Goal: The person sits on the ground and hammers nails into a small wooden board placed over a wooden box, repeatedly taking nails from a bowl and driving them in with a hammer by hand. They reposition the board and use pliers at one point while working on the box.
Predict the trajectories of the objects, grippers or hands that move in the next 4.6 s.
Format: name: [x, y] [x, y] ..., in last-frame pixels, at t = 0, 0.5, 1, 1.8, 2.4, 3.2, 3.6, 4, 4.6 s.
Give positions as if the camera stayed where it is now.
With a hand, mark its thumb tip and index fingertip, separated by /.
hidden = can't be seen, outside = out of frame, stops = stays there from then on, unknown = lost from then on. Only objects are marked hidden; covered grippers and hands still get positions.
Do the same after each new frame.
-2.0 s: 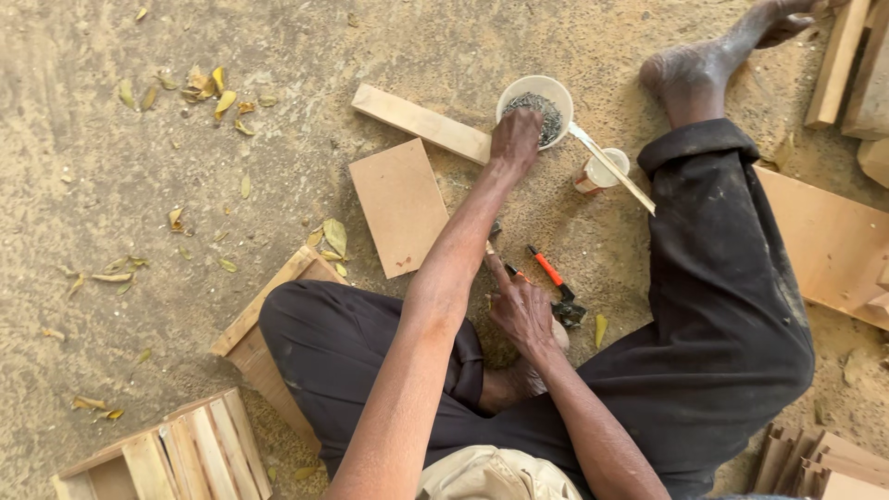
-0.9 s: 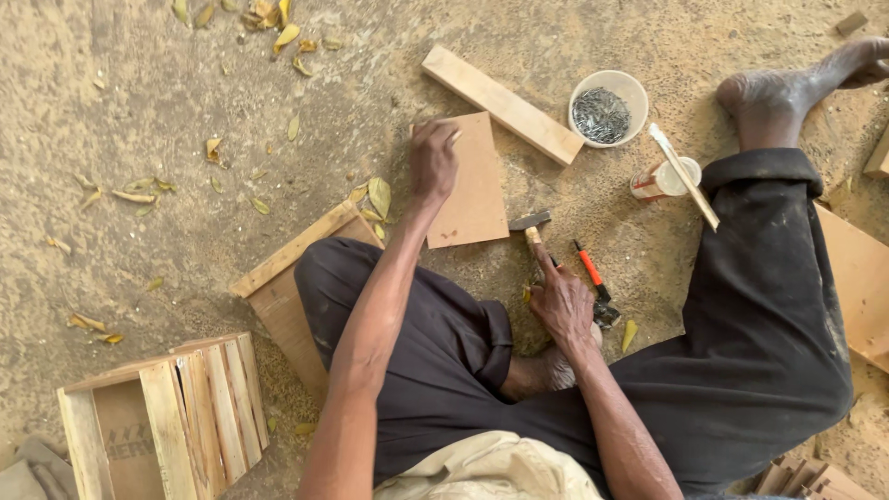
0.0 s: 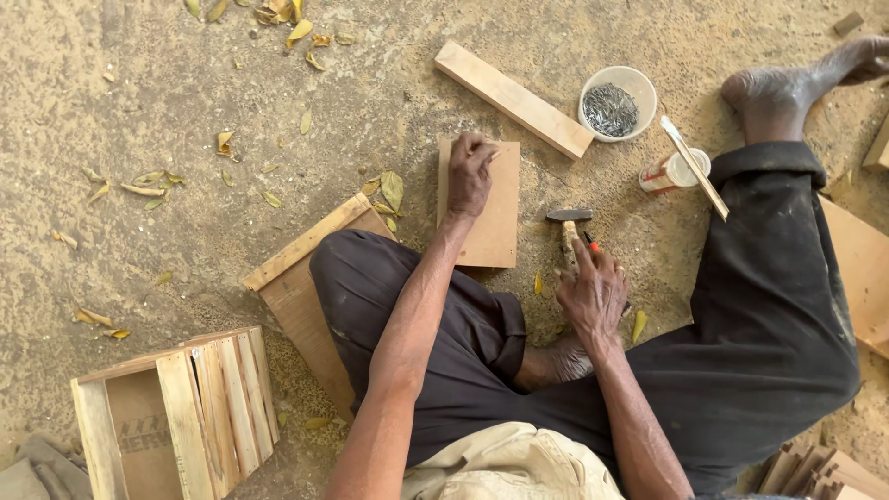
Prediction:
wooden-handled hammer: [572, 253] [582, 247] [582, 247] [582, 244] [577, 206] [559, 185] [565, 170] [554, 183] [560, 169]
small steel nail: hidden [501, 159] [518, 157] [522, 156] [521, 159] [521, 157] hidden hidden hidden
left hand: [496, 147]/[499, 147] [496, 160]/[504, 149] [510, 155]/[517, 149] [521, 154]/[519, 143] [517, 151]/[517, 145] [517, 146]/[516, 146] [528, 169]/[515, 148] [520, 180]/[509, 146] [523, 183]/[508, 146]
right hand: [570, 273]/[578, 236] [522, 183]/[547, 147] [544, 200]/[569, 157] [579, 256]/[599, 219] [577, 231]/[588, 192] [561, 202]/[556, 177] [572, 194]/[567, 167] [560, 201]/[556, 170] [569, 192]/[564, 155]

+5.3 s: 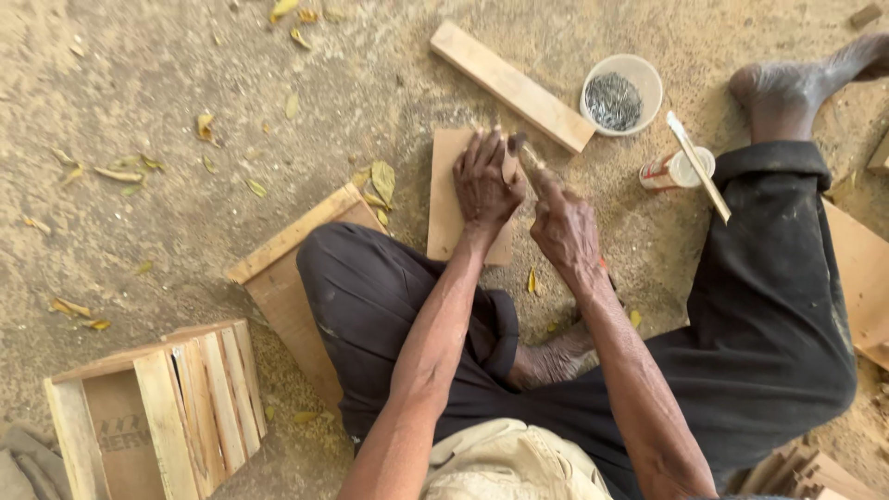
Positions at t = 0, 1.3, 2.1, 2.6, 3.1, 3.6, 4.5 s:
wooden-handled hammer: [542, 185] [555, 179] [547, 179] [541, 189] [554, 182] [554, 181] [560, 251]
left hand: [513, 169]/[501, 136] [514, 174]/[488, 123] [515, 173]/[486, 119] [515, 177]/[484, 124] [513, 174]/[485, 119] [518, 172]/[487, 118] [600, 114]/[617, 91]
right hand: [551, 196]/[544, 165] [557, 199]/[555, 167] [551, 198]/[543, 163] [549, 203]/[543, 171] [550, 200]/[549, 165] [553, 199]/[552, 161] [552, 260]/[567, 239]

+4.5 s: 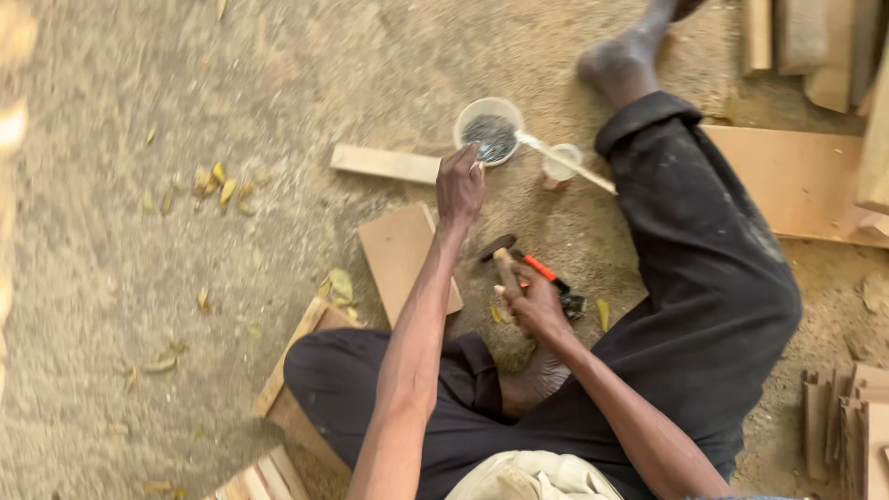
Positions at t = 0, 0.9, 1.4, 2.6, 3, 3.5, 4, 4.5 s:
wooden-handled hammer: [510, 279] [501, 279] [506, 282] [508, 289] [508, 289] [510, 289] [507, 290] [471, 284]
small steel nail: hidden hidden [461, 179] [431, 256] [435, 255] [443, 259] stops
left hand: [473, 160]/[477, 137] [506, 127]/[503, 131] [463, 172]/[459, 165] [426, 257]/[431, 243] [430, 257]/[429, 248] [439, 260]/[441, 252] [441, 260]/[432, 256] [438, 260]/[433, 255]
right hand: [503, 291]/[514, 266] [494, 302]/[506, 270] [495, 298]/[511, 273] [475, 308]/[482, 259] [456, 286]/[471, 237] [509, 300]/[502, 261] [497, 310]/[514, 272] [488, 313]/[486, 271]

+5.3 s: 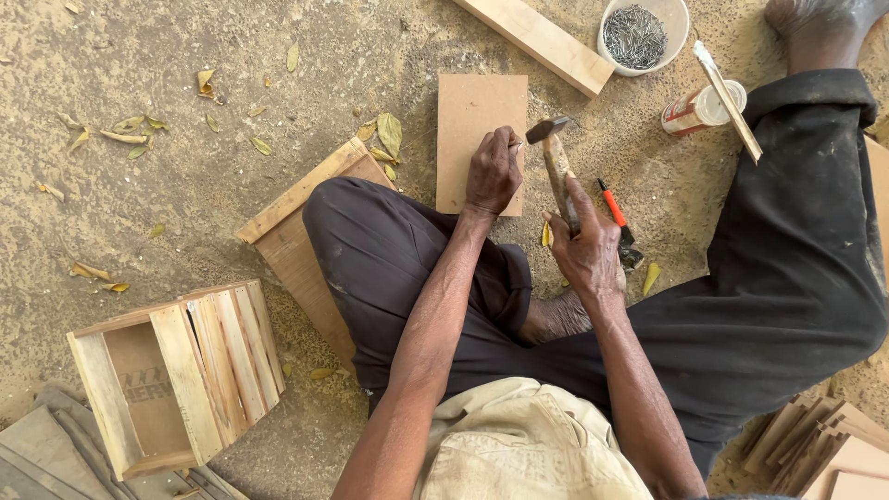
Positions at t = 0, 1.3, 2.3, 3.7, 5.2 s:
left hand: [516, 145]/[514, 139] [522, 172]/[499, 128] [521, 174]/[501, 127] [525, 165]/[501, 128] [520, 173]/[493, 122]
right hand: [554, 217]/[574, 175] [556, 215]/[561, 176] [563, 211]/[559, 175] [561, 220]/[551, 179] [559, 216]/[551, 180]

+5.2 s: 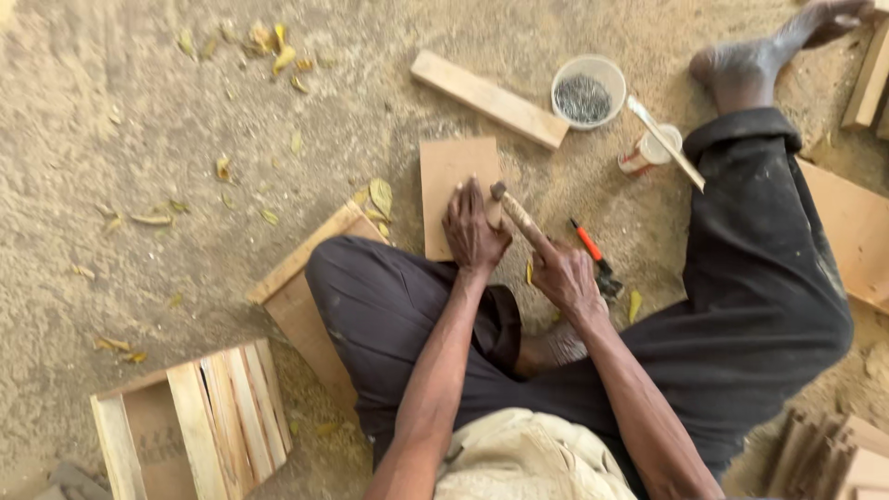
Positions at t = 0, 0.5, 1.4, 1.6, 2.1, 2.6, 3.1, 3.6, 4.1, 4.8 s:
wooden-handled hammer: [525, 224] [526, 225] [558, 253] stops
left hand: [503, 221]/[472, 178] [505, 213]/[472, 174] [449, 175]/[428, 136] [443, 177]/[427, 140] [442, 181]/[425, 147] [486, 180]/[438, 135] [487, 177]/[444, 131] [483, 175]/[457, 134] [479, 168]/[454, 132] [450, 243]/[408, 200]
right hand: [540, 255]/[526, 222] [542, 255]/[529, 223] [494, 261]/[515, 237] [497, 243]/[518, 209] [484, 228]/[492, 206] [466, 261]/[483, 224] [468, 253]/[492, 218] [480, 250]/[507, 209] [481, 249]/[507, 214] [460, 214]/[470, 203]

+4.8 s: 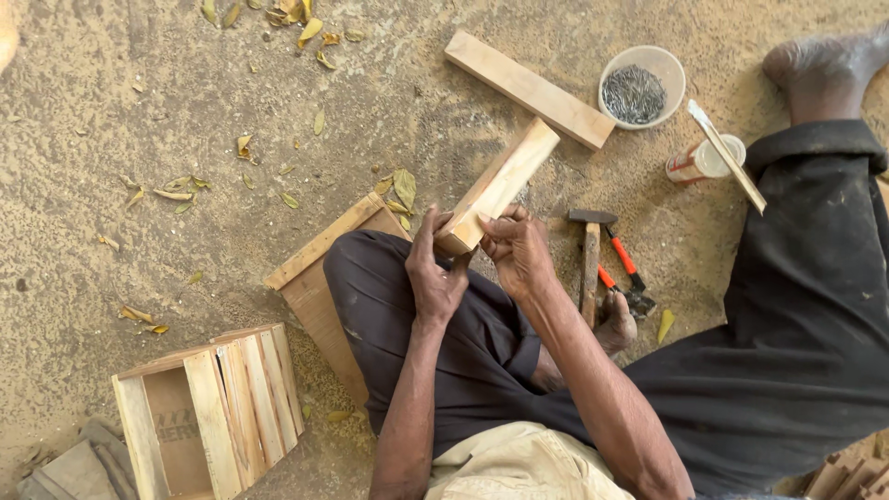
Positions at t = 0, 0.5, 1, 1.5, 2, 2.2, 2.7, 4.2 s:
small wooden box with board bottom: [497, 187] [475, 153] [478, 141] [486, 144] [484, 128] [483, 127] [488, 116] [486, 116]
wooden-handled hammer: [590, 261] [590, 261] [590, 261] [590, 261] [590, 261] [590, 261] [590, 261] [569, 142]
left hand: [473, 250]/[432, 204] [417, 166]/[404, 125] [431, 97]/[433, 84] [460, 87]/[464, 74] [514, 76]/[506, 51] [527, 85]/[503, 50] [527, 67]/[522, 38] [518, 69]/[522, 44]
right hand: [486, 220]/[498, 208] [552, 188]/[578, 123] [533, 166]/[539, 164] [521, 181]/[528, 180] [523, 176]/[529, 179] [520, 176]/[528, 177] [517, 171]/[530, 170] [561, 163]/[583, 117]

